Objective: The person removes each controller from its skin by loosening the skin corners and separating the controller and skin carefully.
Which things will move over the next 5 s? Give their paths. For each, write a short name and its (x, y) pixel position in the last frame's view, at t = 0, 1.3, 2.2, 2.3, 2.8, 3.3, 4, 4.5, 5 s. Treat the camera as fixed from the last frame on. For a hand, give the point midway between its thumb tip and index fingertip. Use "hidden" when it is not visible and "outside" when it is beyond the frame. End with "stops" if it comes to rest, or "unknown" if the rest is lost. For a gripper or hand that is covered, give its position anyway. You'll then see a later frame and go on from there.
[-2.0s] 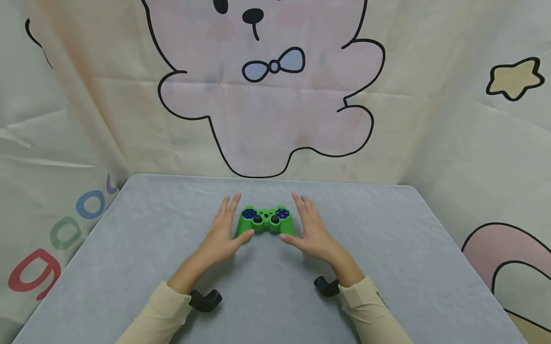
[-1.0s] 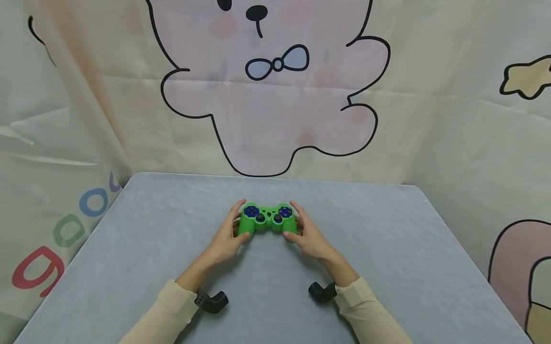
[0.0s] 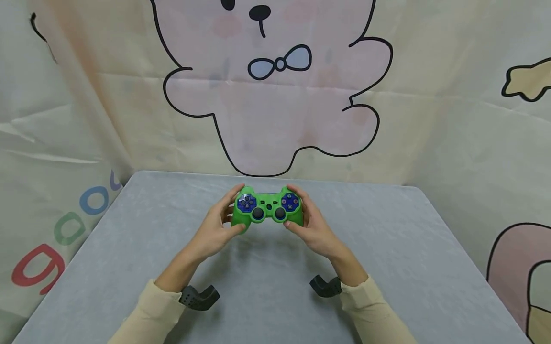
blue game controller: (269, 204) (267, 207) (266, 226) (267, 227) (269, 237) (269, 242) (269, 240) (272, 221) (270, 209)
green silicone controller skin: (269, 207) (267, 211) (268, 232) (269, 233) (273, 242) (274, 248) (273, 247) (273, 226) (272, 213)
left hand: (249, 204) (246, 203) (249, 223) (250, 227) (253, 244) (251, 254) (245, 254) (241, 231) (247, 211)
right hand: (289, 205) (289, 207) (286, 219) (286, 221) (289, 226) (288, 228) (290, 226) (296, 213) (297, 204)

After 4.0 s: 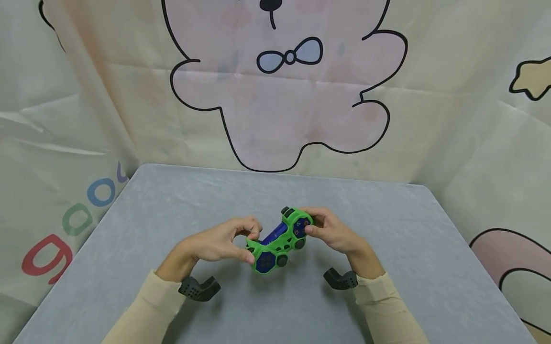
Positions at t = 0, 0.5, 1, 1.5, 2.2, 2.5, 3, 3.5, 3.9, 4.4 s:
blue game controller: (279, 238) (281, 218) (280, 207) (272, 202) (276, 213) (278, 220) (280, 231) (279, 240) (277, 242) (273, 227)
green silicone controller skin: (283, 246) (283, 224) (282, 211) (273, 207) (275, 219) (276, 226) (278, 236) (276, 246) (273, 248) (272, 232)
left hand: (255, 252) (251, 228) (257, 209) (256, 198) (260, 212) (263, 216) (266, 227) (265, 233) (262, 233) (259, 223)
right hand: (300, 225) (306, 211) (307, 202) (297, 201) (301, 211) (304, 223) (311, 241) (313, 256) (312, 259) (311, 240)

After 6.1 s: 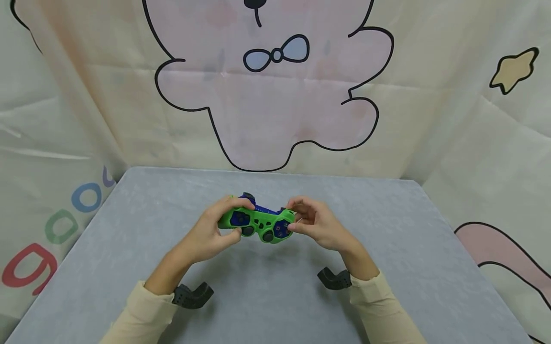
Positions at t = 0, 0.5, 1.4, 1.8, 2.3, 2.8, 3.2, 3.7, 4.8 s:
blue game controller: (262, 218) (266, 228) (262, 221) (262, 221) (261, 214) (262, 205) stops
green silicone controller skin: (261, 225) (264, 234) (261, 228) (262, 228) (260, 219) (261, 211) (262, 206) (267, 211) (263, 211)
left hand: (250, 220) (256, 228) (249, 222) (251, 222) (245, 213) (243, 207) (247, 203) (252, 206) (245, 204)
right hand: (290, 220) (296, 235) (293, 214) (295, 214) (301, 210) (293, 216) (291, 202) (287, 209) (284, 207)

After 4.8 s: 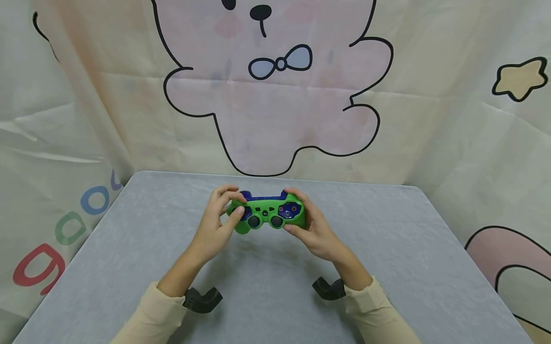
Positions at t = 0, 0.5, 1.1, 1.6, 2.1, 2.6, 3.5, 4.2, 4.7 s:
left hand: (249, 205) (253, 216) (252, 219) (256, 222) (248, 202) (246, 200) (244, 217) (249, 200) (258, 215)

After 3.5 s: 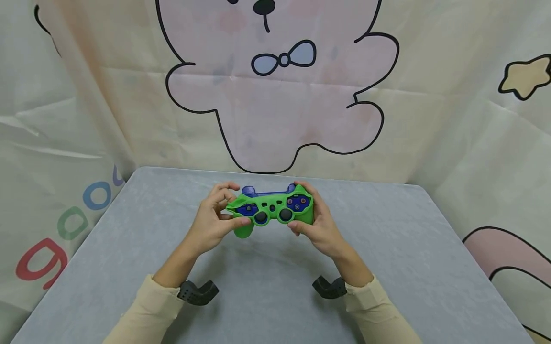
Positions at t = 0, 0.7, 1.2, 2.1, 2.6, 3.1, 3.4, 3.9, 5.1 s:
blue game controller: (272, 203) (273, 197) (268, 203) (272, 196) (269, 201) (274, 204) (275, 205) (277, 205) (264, 193)
green silicone controller skin: (272, 207) (273, 203) (269, 210) (271, 202) (269, 208) (272, 212) (273, 215) (275, 214) (263, 199)
left hand: (247, 215) (252, 198) (261, 213) (253, 198) (256, 206) (258, 209) (259, 211) (261, 211) (249, 198)
right hand: (294, 202) (294, 199) (288, 205) (296, 198) (293, 207) (292, 215) (296, 210) (299, 208) (301, 197)

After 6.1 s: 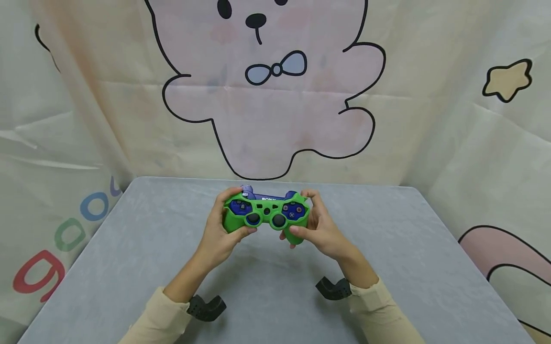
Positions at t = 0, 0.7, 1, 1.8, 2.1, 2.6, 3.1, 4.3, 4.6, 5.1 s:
left hand: (251, 209) (250, 208) (250, 208) (255, 214) (257, 216) (261, 220) (257, 211) (248, 206) (247, 205) (246, 200)
right hand: (297, 214) (293, 205) (295, 212) (290, 211) (289, 218) (292, 214) (291, 224) (298, 211) (297, 212) (292, 200)

